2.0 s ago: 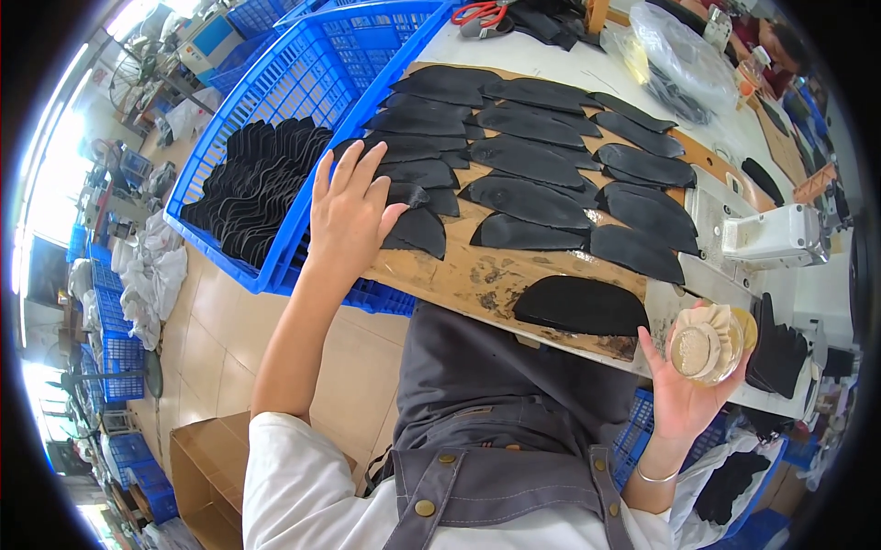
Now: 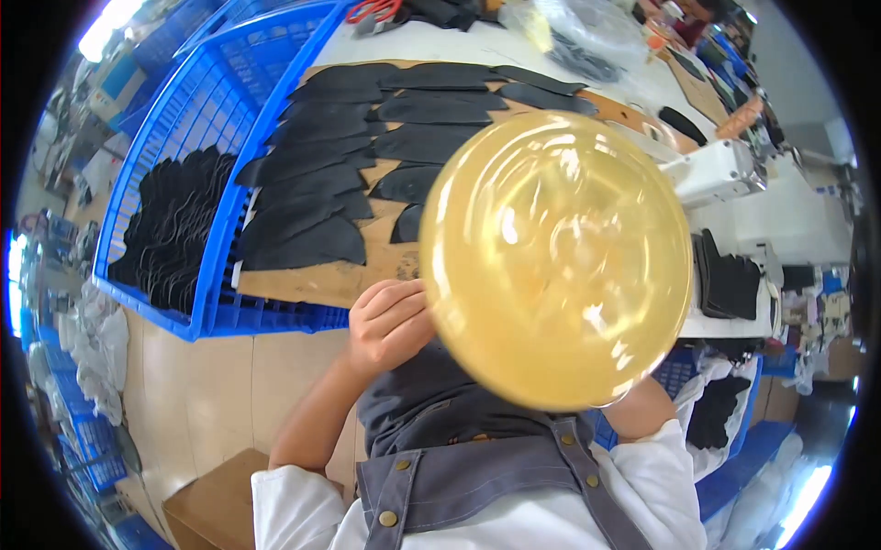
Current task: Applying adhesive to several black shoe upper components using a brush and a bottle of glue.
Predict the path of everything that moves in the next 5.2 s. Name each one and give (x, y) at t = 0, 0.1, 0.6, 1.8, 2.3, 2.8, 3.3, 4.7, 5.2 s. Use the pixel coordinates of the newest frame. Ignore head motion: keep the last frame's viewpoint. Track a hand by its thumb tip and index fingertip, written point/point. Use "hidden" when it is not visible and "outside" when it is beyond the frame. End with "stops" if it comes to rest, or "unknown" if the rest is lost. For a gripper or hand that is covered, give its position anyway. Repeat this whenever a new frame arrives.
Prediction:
bottle of yellow glue with cloth tip: (555, 261) (597, 291) (714, 301) (670, 300) (665, 290) (663, 288) (663, 287) (656, 285) (654, 285)
black curved shoe upper piece: (518, 279) (518, 279) (518, 279) (513, 282) (440, 224) (290, 247) (294, 252) (298, 259) (288, 254)
left hand: (433, 320)/(440, 309) (432, 315)/(440, 304) (519, 306)/(536, 262) (568, 297)/(567, 279) (460, 249)/(438, 227) (315, 255)/(297, 249) (317, 276)/(312, 265) (332, 275)/(317, 265) (329, 277)/(318, 256)
right hand: (469, 316)/(499, 229) (525, 310)/(554, 240) (726, 320)/(706, 262) (703, 325)/(658, 262) (697, 306)/(658, 252) (695, 300)/(662, 247) (696, 299)/(660, 247) (692, 295)/(648, 247) unknown

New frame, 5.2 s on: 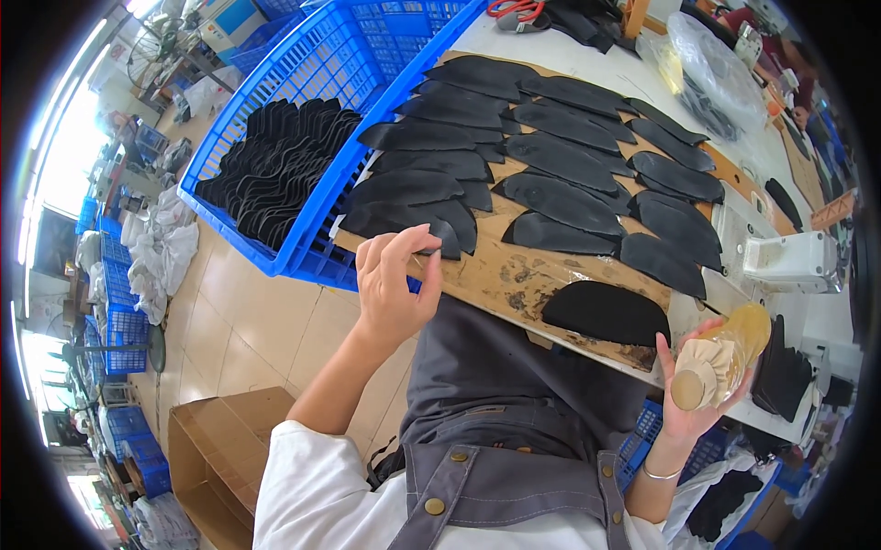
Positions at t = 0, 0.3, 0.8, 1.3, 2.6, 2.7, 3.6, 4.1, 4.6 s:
bottle of yellow glue with cloth tip: (722, 354) (720, 354) (721, 356) (720, 354) (719, 349) (718, 350) (730, 324) (698, 290) (747, 318)
left hand: (431, 255)/(429, 232) (436, 287)/(455, 267) (498, 348)/(516, 317) (495, 321)/(510, 305) (508, 326)/(519, 328) (506, 335)/(522, 342) (530, 327)/(547, 312) (538, 331)/(545, 316) (538, 332)/(547, 315)

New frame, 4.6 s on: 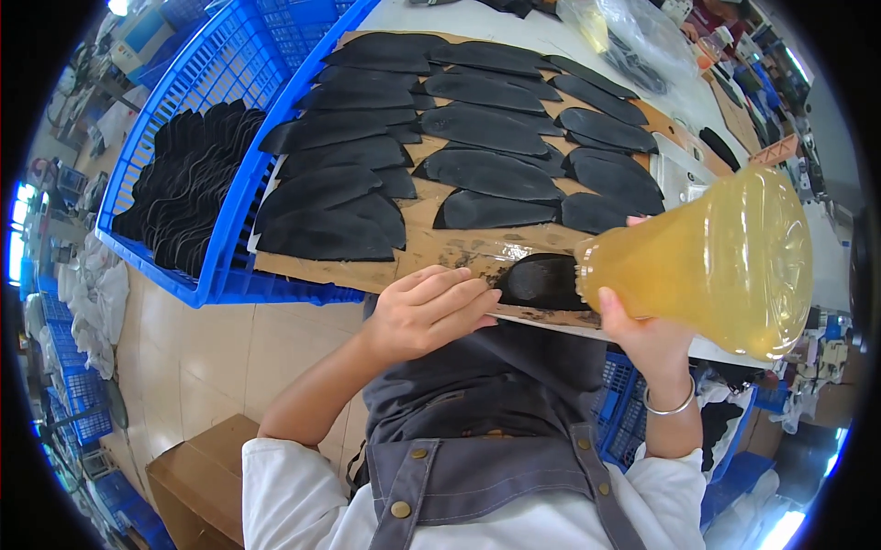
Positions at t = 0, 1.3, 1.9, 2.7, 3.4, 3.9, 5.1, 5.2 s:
bottle of yellow glue with cloth tip: (709, 268) (720, 327) (686, 323) (686, 321) (687, 321) (683, 318) (675, 307) (676, 308)
black curved shoe upper piece: (551, 282) (551, 282) (551, 282) (551, 282) (561, 282) (561, 278) (488, 12) (501, 64)
left hand: (485, 313)/(493, 296) (584, 321)/(608, 255) (594, 322)/(616, 271) (602, 314)/(619, 272) (606, 300)/(614, 278) (610, 288)/(610, 282) (487, 18)/(476, 20) (513, 59)/(504, 58)
right hand: (607, 297)/(629, 244) (742, 354)/(733, 297) (711, 344)/(685, 289) (707, 343)/(682, 288) (708, 343)/(683, 288) (713, 338)/(677, 282) (700, 329)/(670, 275) (700, 329)/(671, 275)

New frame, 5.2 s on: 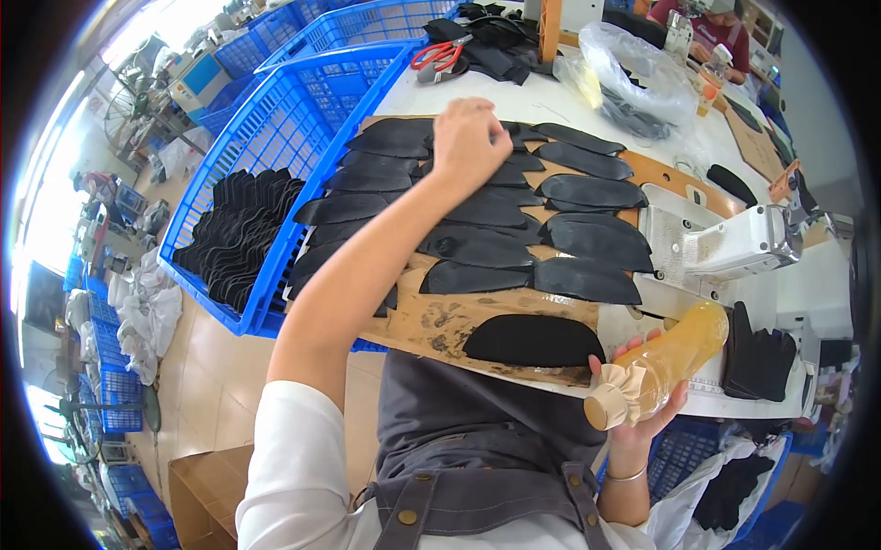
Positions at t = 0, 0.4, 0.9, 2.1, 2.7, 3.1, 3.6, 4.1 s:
bottle of yellow glue with cloth tip: (662, 363) (662, 363) (671, 367) (696, 304) (619, 346) (733, 375) (688, 366) (685, 371)
left hand: (500, 133)/(492, 134) (512, 165)/(496, 153) (497, 262)/(491, 241) (460, 359)/(468, 348) (461, 359)/(463, 350) (488, 366)/(474, 339) (570, 368)/(589, 325) (575, 369)/(595, 314)
right hand: (687, 385)/(659, 330) (685, 384)/(657, 331) (697, 391)/(667, 332) (620, 362)/(638, 312) (576, 380)/(612, 308) (710, 385)/(731, 331) (711, 396)/(694, 335) (713, 395)/(681, 333)

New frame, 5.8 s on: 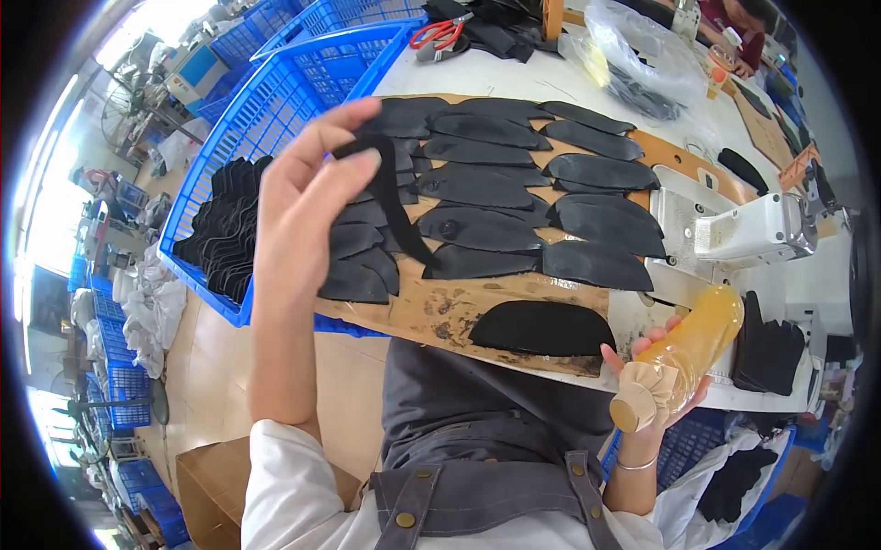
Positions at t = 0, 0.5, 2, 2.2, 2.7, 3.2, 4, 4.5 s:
bottle of yellow glue with cloth tip: (683, 355) (682, 353) (682, 298) (721, 340) (687, 330) (706, 353) (697, 346) (684, 349)
black curved shoe upper piece: (390, 195) (476, 170) (488, 173) stops
black curved shoe upper piece: (542, 329) (542, 329) (542, 329) (542, 329) (542, 329) (542, 329) (542, 329) (565, 322)
left hand: (372, 155)/(371, 158) (524, 170)/(514, 156) (465, 350)/(473, 337) (469, 348)/(471, 337) (469, 346)/(464, 337) (555, 366)/(574, 317) (590, 365)/(593, 338) (567, 321)/(557, 305)
right hand: (712, 377)/(678, 313) (706, 377)/(675, 315) (592, 358)/(607, 291) (620, 367)/(666, 292) (587, 362)/(621, 298) (735, 381)/(715, 317) (725, 372)/(701, 311) (717, 372)/(679, 309)

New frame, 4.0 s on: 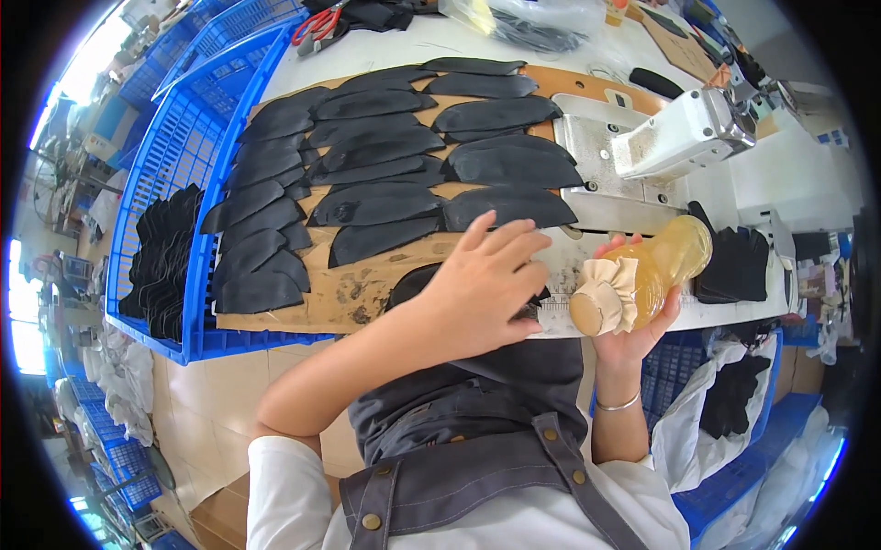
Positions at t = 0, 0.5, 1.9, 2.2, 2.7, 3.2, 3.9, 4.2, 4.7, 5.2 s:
bottle of yellow glue with cloth tip: (647, 274) (632, 279) (622, 277) (634, 272) (494, 233) (635, 215) (653, 241) (690, 275) (648, 273) (646, 272)
black curved shoe upper piece: (468, 289) (490, 277) (382, 181) stops
left hand: (530, 316)/(524, 288) (489, 276)/(472, 262) (365, 184)/(351, 166) (395, 323)/(397, 308) (395, 329)/(394, 315) (395, 329)/(395, 316) (394, 327)/(392, 314) (404, 329)/(386, 319) (524, 313)/(528, 259) (522, 317)/(530, 262)
right hand: (686, 295)/(642, 237) (675, 296)/(616, 238) (662, 293)/(606, 241) (653, 299)/(620, 219) (415, 326)/(406, 235) (548, 290)/(557, 230) (559, 294)/(587, 228) (708, 292)/(691, 229) (683, 292)/(641, 235) (682, 291)/(636, 234)

